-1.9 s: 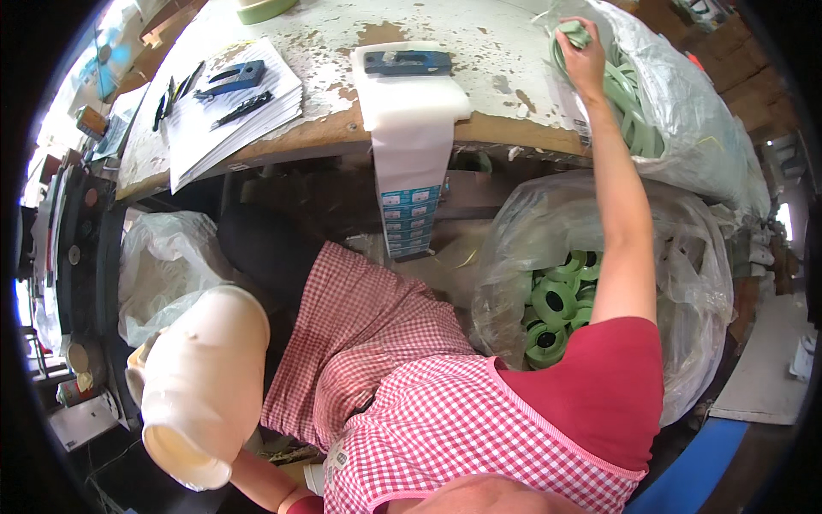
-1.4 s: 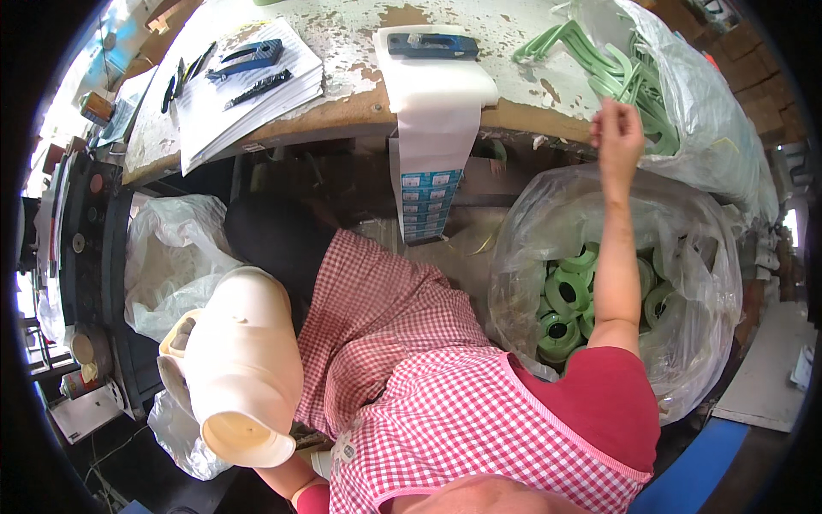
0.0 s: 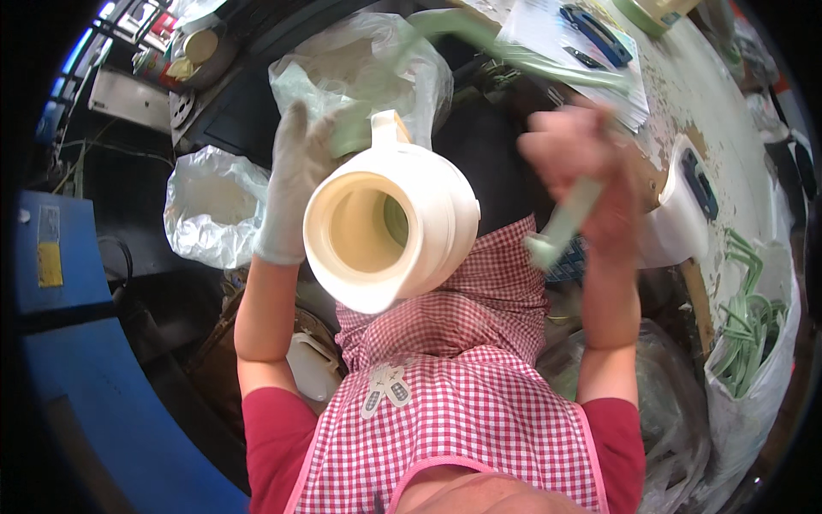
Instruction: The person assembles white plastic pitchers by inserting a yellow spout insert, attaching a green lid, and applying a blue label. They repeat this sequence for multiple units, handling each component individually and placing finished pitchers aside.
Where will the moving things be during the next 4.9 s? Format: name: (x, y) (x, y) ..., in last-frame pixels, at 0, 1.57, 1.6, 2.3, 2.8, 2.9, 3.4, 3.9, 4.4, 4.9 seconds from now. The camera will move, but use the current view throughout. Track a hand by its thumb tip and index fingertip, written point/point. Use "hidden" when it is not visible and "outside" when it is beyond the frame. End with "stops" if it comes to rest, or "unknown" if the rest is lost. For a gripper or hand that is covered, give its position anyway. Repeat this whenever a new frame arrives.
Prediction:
white pitcher with green base: (396, 225) (374, 210) (342, 206) (768, 166) hidden hidden hidden hidden hidden hidden
white plastic pitcher: hidden hidden hidden (293, 354) (258, 168) (338, 173) (381, 168) (389, 173) (402, 170) (397, 182)
green carrying handle: (527, 64) (610, 66) (120, 97) hidden hidden hidden hidden hidden hidden hidden
strip of blue labels: (661, 231) (661, 231) (661, 231) (661, 231) (661, 231) (661, 231) (637, 250) (632, 251) (643, 245) (643, 245)
blue barcode label: hidden hidden hidden hidden hidden hidden hidden hidden (510, 288) (434, 228)
left hand: (304, 109)/(368, 116) (280, 181)/(318, 136) (255, 179)/(289, 131) (278, 338)/(271, 339) (280, 274)/(280, 254) (349, 268)/(342, 251) (446, 232)/(448, 221) (422, 248)/(431, 220) (440, 250)/(463, 234) (440, 259)/(458, 239)
right hand: (603, 129)/(576, 109) (442, 91)/(417, 95) (419, 96)/(413, 105) (780, 141)/(789, 148) (618, 269)/(632, 283) (612, 256)/(626, 271) (610, 279)/(627, 277) (607, 294)/(614, 293) (522, 284)/(535, 267) (436, 223)/(442, 202)

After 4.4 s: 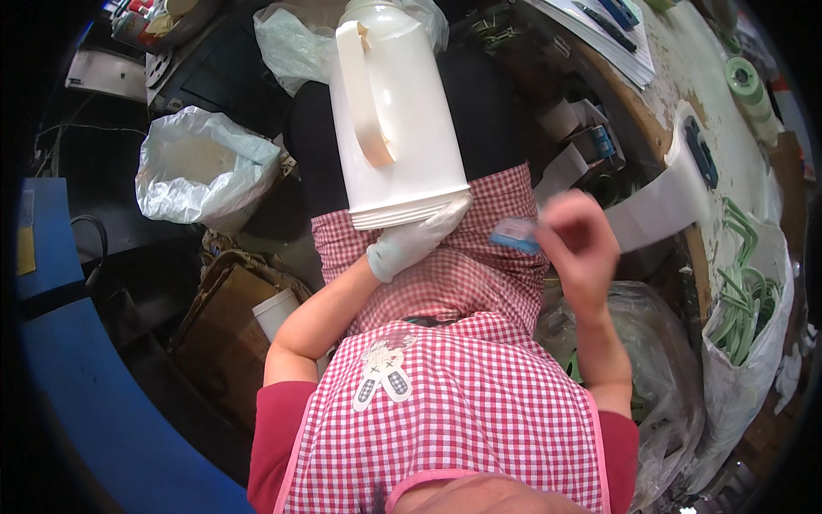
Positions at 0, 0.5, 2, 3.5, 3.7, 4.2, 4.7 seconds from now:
white plastic pitcher: (396, 116) (390, 136) (332, 155) (298, 153) (305, 159) (305, 165) (300, 167)
blue barcode label: (516, 236) (435, 169) (413, 180) hidden hidden hidden hidden
translucent sealing ring: hidden hidden hidden hidden (298, 94) (313, 162) (317, 168)
left hand: (435, 201)/(460, 184) (435, 210)/(454, 190) (221, 54)/(272, 24) (359, 191)/(293, 88) (352, 182)/(271, 88) (373, 195)/(299, 95) (367, 199)/(284, 102)
right hand: (530, 233)/(544, 215) (437, 163)/(443, 143) unknown

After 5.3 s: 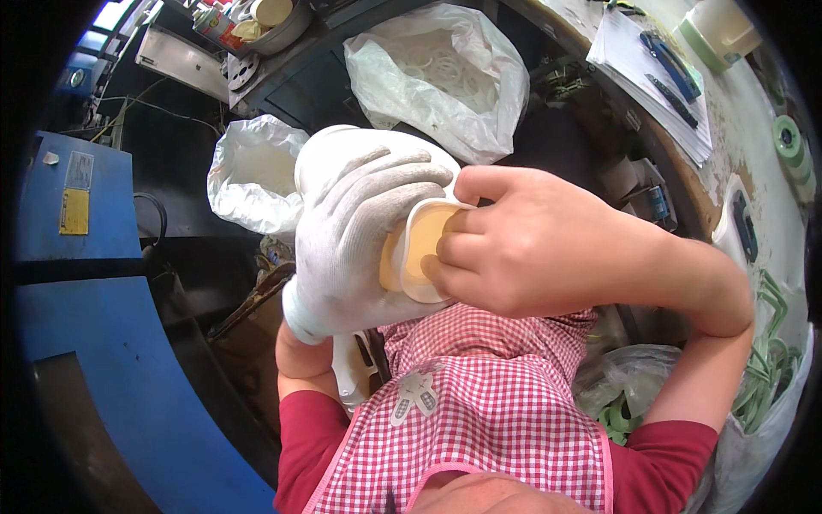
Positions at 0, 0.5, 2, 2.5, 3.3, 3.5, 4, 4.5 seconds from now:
white plastic pitcher: (383, 212) (378, 199) (456, 224) (472, 213) (472, 221) (472, 217) (412, 126) (337, 69)
slim black utility knife: (672, 100) (672, 100) hidden (610, 113) (520, 147) (627, 106) (689, 92) (689, 92)
small blue logo sticker: hidden hidden hidden (589, 112) (479, 167) (475, 168) hidden hidden
left hand: (452, 271)/(434, 188) (442, 279)/(454, 180) (464, 69)/(432, 79) (435, 101)/(434, 82) (457, 168)/(446, 119) (428, 138)/(422, 98) (179, 103)/(206, 20) (286, 256)/(377, 186)
right hand: (482, 274)/(455, 261) (468, 260)/(473, 247) (671, 105)/(680, 115) (612, 118)/(631, 126) (489, 161)/(519, 152) (598, 102)/(620, 98) (581, 178)/(549, 190) unknown

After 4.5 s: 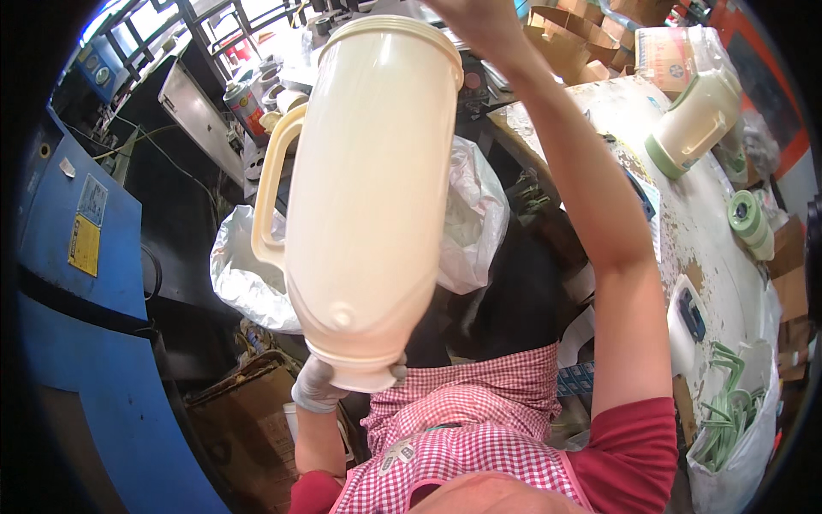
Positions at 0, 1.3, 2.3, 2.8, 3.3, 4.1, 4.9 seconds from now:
white plastic pitcher: (370, 199) (485, 259) (549, 305) (373, 266) (367, 262) (462, 340) (438, 398)
blue barcode label: hidden (435, 306) (495, 314) hidden hidden (409, 354) (429, 342)
round green screw-on cap: hidden hidden hidden hidden outside (464, 189) (477, 286)
left hand: (329, 364)/(394, 312) outside (401, 118)/(418, 133) (353, 168)/(365, 155) (328, 152)/(347, 154) (349, 241)/(396, 204) (437, 370)/(412, 277)
right hand: outside (510, 150)/(512, 126) (668, 272)/(669, 248) (590, 457)/(601, 453) outside (568, 218)/(518, 183) (495, 382)/(532, 292)

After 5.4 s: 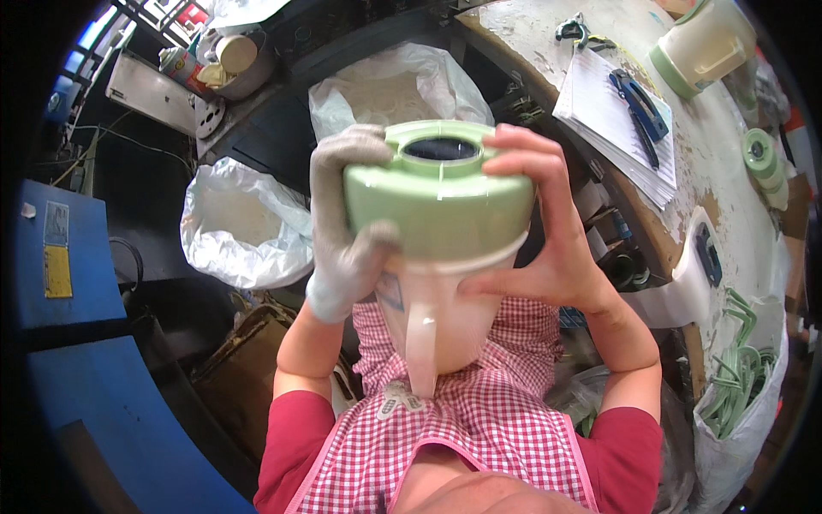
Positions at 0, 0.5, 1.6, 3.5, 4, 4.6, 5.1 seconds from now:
white plastic pitcher: (437, 306) (492, 278) (421, 272) (418, 295) (746, 199) hidden hidden
white plastic pitcher: hidden hidden hidden hidden (305, 373) (294, 379) (318, 209)
blue barcode label: (390, 292) (492, 229) hidden hidden hidden hidden hidden
round green screw-on cap: (439, 186) (523, 140) hidden (546, 315) (722, 205) hidden hidden
left hand: (421, 238)/(385, 153) (411, 244)/(419, 179) (402, 166)/(419, 162) (234, 183)/(251, 135) (293, 368)/(278, 360) (290, 352)/(275, 335) (347, 326)/(330, 300)
right hand: (458, 276)/(489, 163) (505, 198)/(561, 115) (780, 370)/(779, 368) (495, 181)/(488, 175) (798, 206)/(800, 211) (624, 364)/(633, 369) (691, 295)/(699, 293)

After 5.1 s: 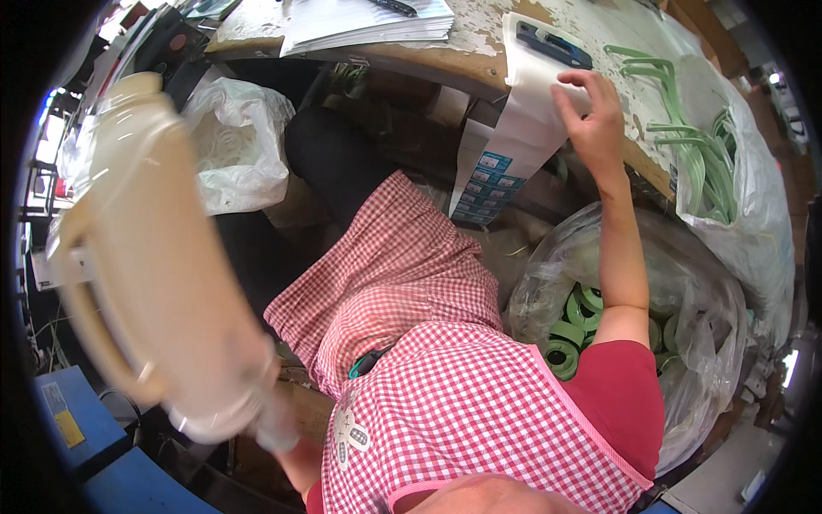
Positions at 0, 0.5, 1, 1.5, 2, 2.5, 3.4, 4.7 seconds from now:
white plastic pitcher: (161, 263) (263, 207) (263, 207) (263, 207) (263, 207) (263, 207) (263, 207) (291, 239)
strip of blue labels: (520, 135) (520, 135) (535, 111) (667, 235) (620, 217) (533, 108) (527, 120) (517, 123)
blue utility knife: (554, 45) (543, 42) (593, 42) (597, 53) (597, 53) (586, 32) (533, 14) (533, 14)
left hand: (247, 340)/(229, 328) (444, 228)/(466, 182) (540, 64)/(542, 51) (612, 185)/(617, 196) (573, 274)/(564, 254) (551, 125)/(537, 71) (500, 109)/(498, 54) (195, 193)/(231, 206)
right hand: (556, 91)/(566, 82) (549, 56)/(556, 31) (611, 60)/(603, 47) (803, 274)/(806, 256) (693, 43)/(681, 47) (569, 35)/(579, 42) (534, 52)/(538, 39) (533, 45)/(537, 40)

